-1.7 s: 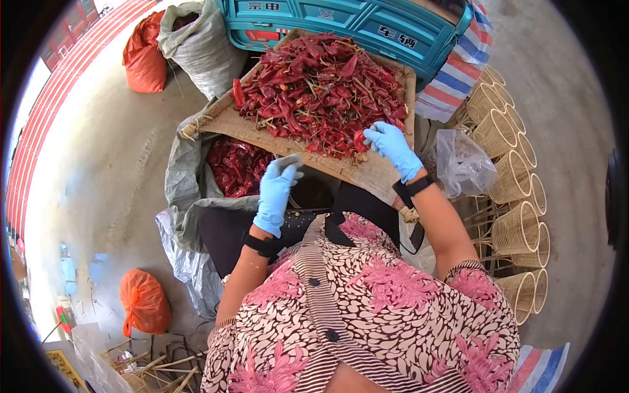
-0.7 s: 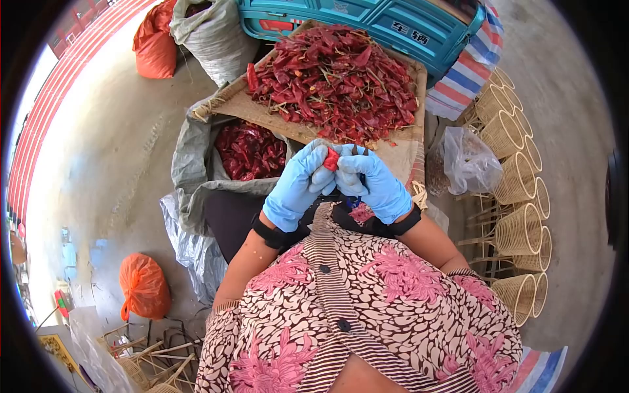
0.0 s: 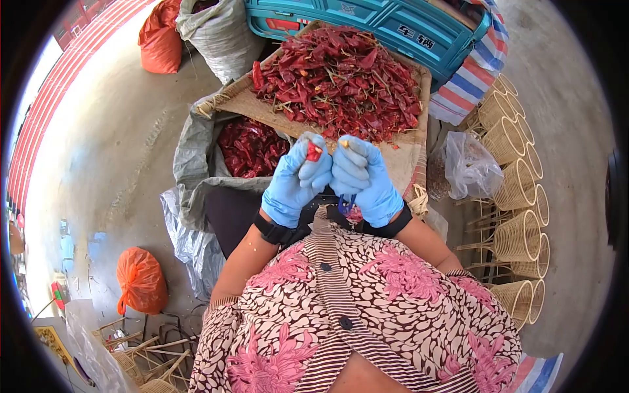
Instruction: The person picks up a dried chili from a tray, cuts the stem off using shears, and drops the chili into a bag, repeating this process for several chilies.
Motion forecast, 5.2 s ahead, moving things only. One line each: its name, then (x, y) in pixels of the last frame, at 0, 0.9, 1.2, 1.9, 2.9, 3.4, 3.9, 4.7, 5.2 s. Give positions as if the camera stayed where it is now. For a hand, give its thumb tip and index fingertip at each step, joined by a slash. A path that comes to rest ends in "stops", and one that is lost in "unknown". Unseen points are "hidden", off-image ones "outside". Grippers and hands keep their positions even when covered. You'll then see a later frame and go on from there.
small blue-handled shears: (347, 201) hidden hidden (384, 105) (363, 154) (345, 195) (375, 173) (336, 143) (336, 151)
long dried red chili: hidden hidden hidden (371, 99) (333, 156) (327, 149) (306, 152) (310, 153) (316, 157)
left hand: (299, 141)/(318, 143) (273, 163)/(274, 158) (282, 171)/(287, 169) (318, 148)/(317, 130) (341, 165)/(336, 143) (329, 152)/(331, 144) (306, 141)/(314, 126) (304, 148)/(314, 136) (311, 154)/(319, 141)
right hand: (357, 141)/(364, 166) (335, 118)/(338, 102) (335, 104)/(332, 94) (373, 105)/(373, 99) (339, 144)/(334, 155) (350, 130)/(350, 158) (364, 148)/(342, 148) (338, 152)/(346, 139) (340, 160)/(351, 148)

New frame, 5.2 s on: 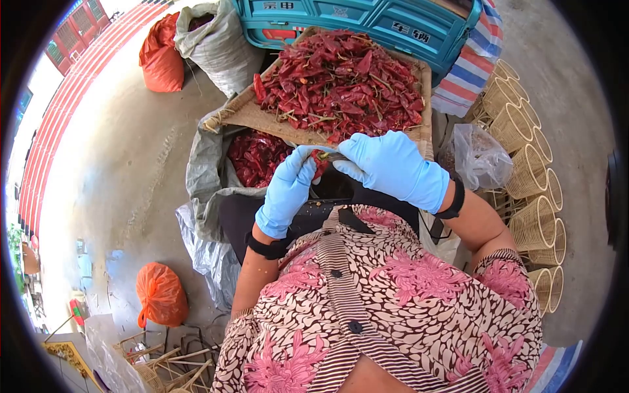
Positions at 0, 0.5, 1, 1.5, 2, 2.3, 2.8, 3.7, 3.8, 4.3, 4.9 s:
small blue-handled shears: (336, 156) (344, 159) (349, 164) (347, 168) (344, 161) hidden hidden (358, 153) (362, 150) (357, 166) (320, 185)
long dried red chili: (318, 164) (328, 170) (325, 165) (328, 172) (327, 163) (323, 164) (323, 155) (341, 168) (340, 167) (327, 169) (279, 169)
left hand: (313, 161)/(320, 148) (325, 169)/(332, 157) (320, 165)/(321, 154) (326, 174)/(330, 162) (325, 158)/(331, 152) (315, 160)/(328, 152) (325, 162)/(322, 137) (334, 172)/(335, 160) (335, 171)/(337, 162) (316, 161)/(327, 163) (271, 149)/(278, 148)
right hand: (341, 165)/(351, 152) (342, 165)/(341, 165) (345, 176)/(348, 164) (349, 179)/(349, 185) (339, 169)/(337, 156) (340, 164)/(333, 169) (343, 157)/(334, 175) (340, 155)/(348, 175) (342, 145)/(349, 172) (344, 146)/(356, 177) (312, 184)/(320, 179)

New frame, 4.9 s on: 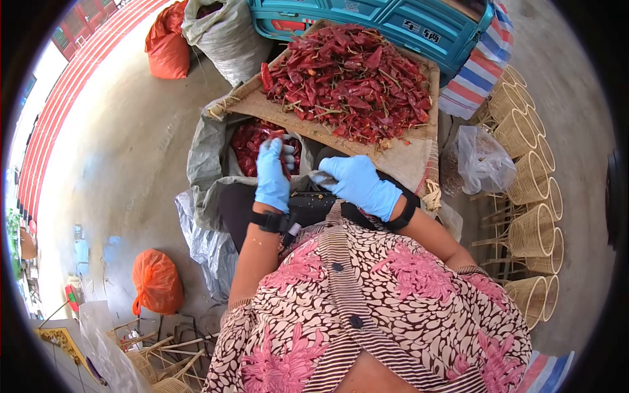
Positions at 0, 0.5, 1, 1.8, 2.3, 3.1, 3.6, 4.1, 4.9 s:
small blue-handled shears: (325, 178) (357, 129) (372, 108) (337, 147) (341, 139) (360, 151) (365, 136) (360, 110) (378, 110)
dried red chili: hidden hidden hidden hidden hidden (330, 151) (283, 145) hidden hidden
left hand: (276, 139)/(283, 139) (260, 161)/(266, 160) (277, 157)/(282, 153) (325, 128)/(329, 122) (330, 153)/(322, 113) (318, 146)/(329, 144) (278, 142)/(287, 136) (257, 161)/(268, 157) (312, 136)/(310, 122)
right hand: (317, 176)/(326, 172) (352, 133)/(356, 126) (366, 107)/(371, 106) (332, 149)/(335, 139) (328, 142)/(337, 143) (352, 132)/(357, 165) (353, 134)/(349, 153) (357, 116)/(362, 109) (365, 109)/(363, 112)

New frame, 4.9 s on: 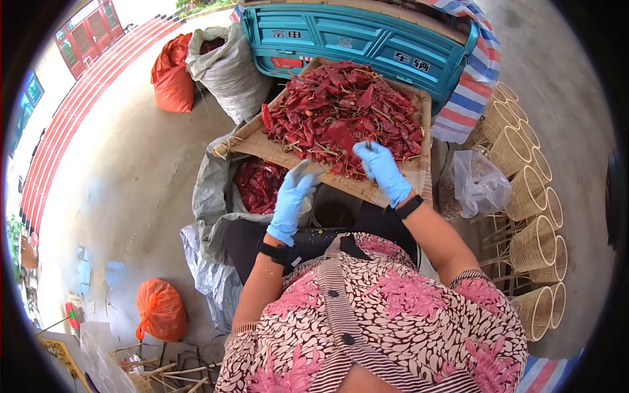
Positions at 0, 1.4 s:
small blue-handled shears: (370, 147) (348, 193)
slender dried red chili: (342, 138) (318, 205)
left hand: (309, 176)/(307, 163) (326, 206)/(329, 208)
right hand: (357, 148)/(356, 151) (334, 183)/(341, 209)

